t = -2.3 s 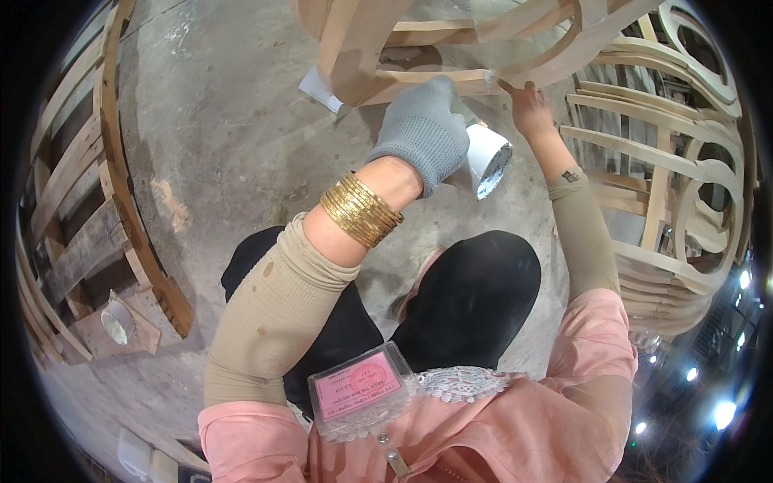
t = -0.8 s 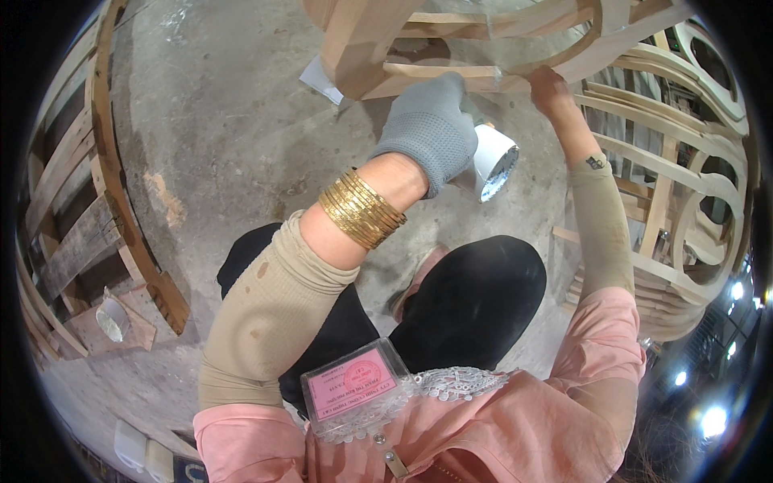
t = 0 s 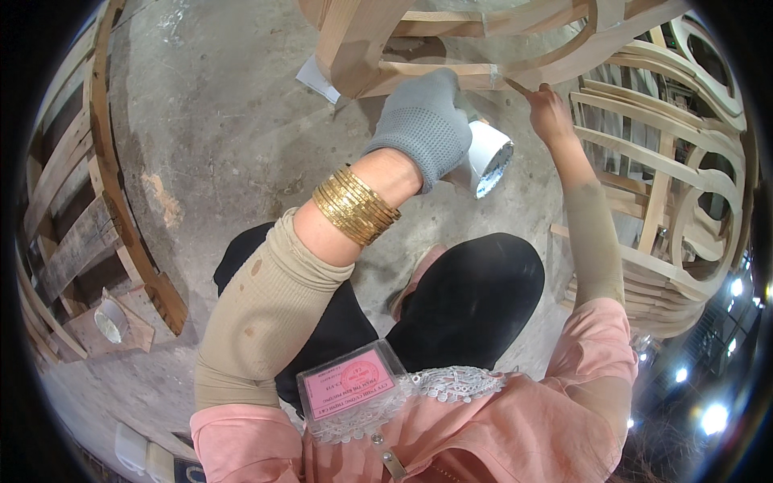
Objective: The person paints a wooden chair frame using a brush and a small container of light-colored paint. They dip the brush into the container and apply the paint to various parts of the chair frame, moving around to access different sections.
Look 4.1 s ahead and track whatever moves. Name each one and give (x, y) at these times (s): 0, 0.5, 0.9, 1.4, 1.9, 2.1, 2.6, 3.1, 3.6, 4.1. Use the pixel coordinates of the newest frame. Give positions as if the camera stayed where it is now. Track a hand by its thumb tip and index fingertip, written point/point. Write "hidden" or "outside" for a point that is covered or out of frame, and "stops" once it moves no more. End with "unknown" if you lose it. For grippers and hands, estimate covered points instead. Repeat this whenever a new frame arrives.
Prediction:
small white paint cup on a flat grey-green plate: (484, 158) (483, 161) (484, 163) (479, 165) (474, 163) (469, 163) (469, 164) (472, 166) (472, 170) (462, 171)
left hand: (452, 108)/(444, 101) (459, 111)/(445, 101) (459, 113)/(445, 101) (455, 113)/(442, 98) (453, 113)/(437, 94) (449, 116)/(430, 97) (448, 116)/(430, 95) (449, 118)/(431, 98) (452, 121)/(434, 98) (444, 123)/(427, 105)
right hand: (536, 101)/(517, 84) (535, 105)/(510, 80) (532, 104)/(506, 77) (534, 113)/(523, 100) (528, 119)/(519, 104) (528, 124)/(520, 109) (533, 118)/(526, 106) (541, 102)/(522, 84) (536, 106)/(531, 99) (530, 119)/(525, 110)

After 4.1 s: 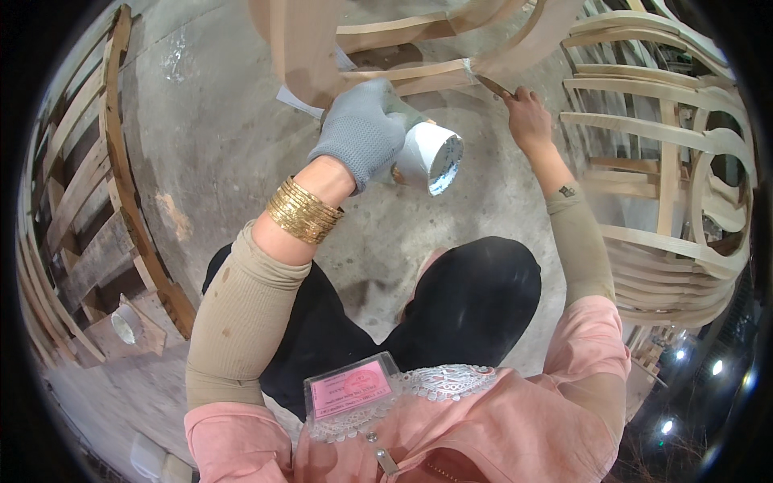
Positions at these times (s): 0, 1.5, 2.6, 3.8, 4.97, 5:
small white paint cup on a flat grey-green plate: (428, 157) (381, 162) hidden hidden (228, 101) (220, 105)
flat wooden applicator stick: (494, 87) (440, 149) (714, 114) (676, 29) (406, 107) (398, 105)
left hand: (398, 112)/(385, 100) (353, 146)/(343, 137) unknown
right hand: (512, 105)/(507, 97) (475, 163)/(465, 156) (685, 150)/(687, 147) (677, 96)/(660, 24) (429, 125)/(413, 108) (422, 124)/(406, 108)

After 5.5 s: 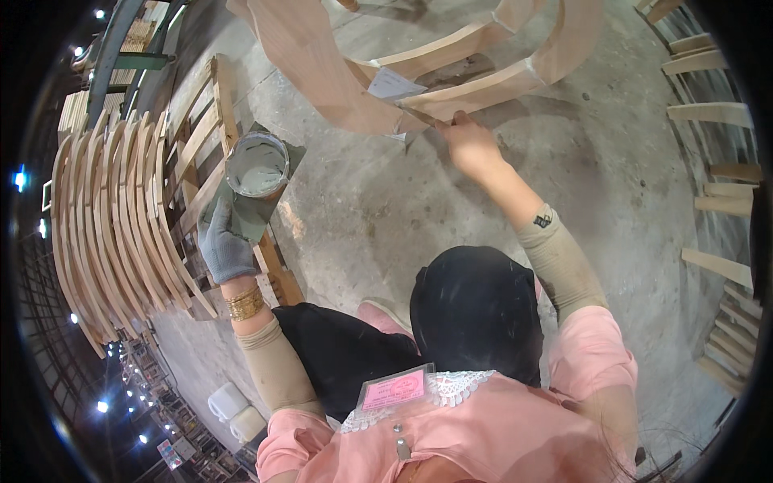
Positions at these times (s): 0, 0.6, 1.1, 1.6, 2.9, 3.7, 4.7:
small white paint cup on a flat grey-green plate: (256, 168) (256, 168) (252, 170) (253, 166) (245, 170) (277, 196) (198, 297)
flat wooden applicator stick: (423, 116) (430, 121) (429, 111) (420, 101) (432, 134) (450, 150) (209, 245)
left hand: (224, 203)/(222, 194) (222, 205)/(220, 196) (219, 207)/(215, 199) (215, 203)/(214, 194) (224, 219)/(216, 200) (246, 217)/(244, 212) (196, 300)/(199, 288)
right hand: (451, 136)/(441, 126) (461, 140)/(450, 132) (464, 130)/(447, 118) (448, 110)/(445, 109) (457, 162)/(446, 143) (477, 171)/(463, 153) (187, 226)/(198, 215)

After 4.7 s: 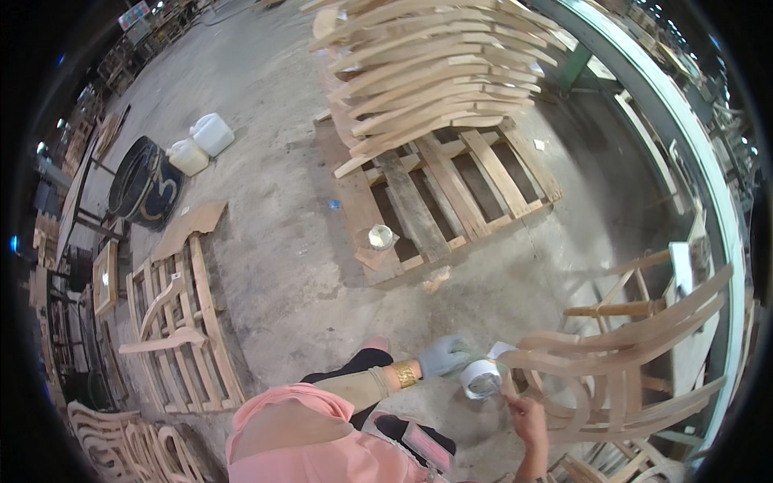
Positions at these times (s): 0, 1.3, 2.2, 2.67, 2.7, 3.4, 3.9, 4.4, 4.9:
small white paint cup on a flat grey-green plate: (479, 378) outside outside hidden hidden hidden hidden hidden hidden
flat wooden applicator stick: (500, 391) outside hidden hidden hidden hidden hidden hidden hidden
left hand: (467, 355)/(468, 349) (374, 465)/(408, 442) outside unknown
right hand: (513, 407)/(511, 397) outside unknown

